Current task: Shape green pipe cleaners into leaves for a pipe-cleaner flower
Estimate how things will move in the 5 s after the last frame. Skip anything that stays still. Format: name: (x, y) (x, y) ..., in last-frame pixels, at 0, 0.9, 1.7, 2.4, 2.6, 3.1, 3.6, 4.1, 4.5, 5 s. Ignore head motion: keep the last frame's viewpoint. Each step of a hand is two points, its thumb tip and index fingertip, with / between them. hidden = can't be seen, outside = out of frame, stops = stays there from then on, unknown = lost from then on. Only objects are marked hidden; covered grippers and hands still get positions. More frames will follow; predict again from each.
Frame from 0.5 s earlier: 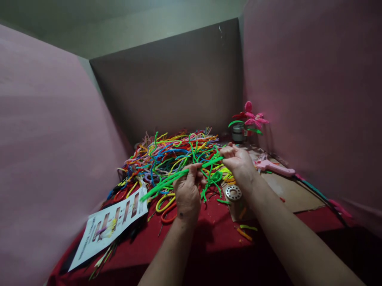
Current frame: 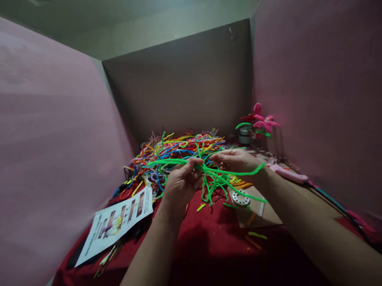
bunch of green pipe cleaners: (202, 167) (200, 170) (207, 169) (207, 168) (206, 169) (208, 167) (210, 167) (209, 166) stops
left hand: (195, 159)/(202, 162) (199, 164)/(198, 171) (206, 172)/(211, 168) (208, 173)/(211, 165) (208, 173)/(211, 168) (207, 173)/(211, 166) (207, 172)/(216, 164) (207, 169)/(212, 154) (205, 169)/(209, 142) (203, 166)/(199, 147)
right hand: (217, 157)/(213, 158) (208, 169)/(208, 172) (208, 169)/(209, 177) (208, 166)/(210, 172) (206, 169)/(206, 174) (207, 166)/(211, 174) (213, 166)/(214, 169) (210, 166)/(214, 170) (213, 171)/(204, 160) (212, 168)/(205, 156)

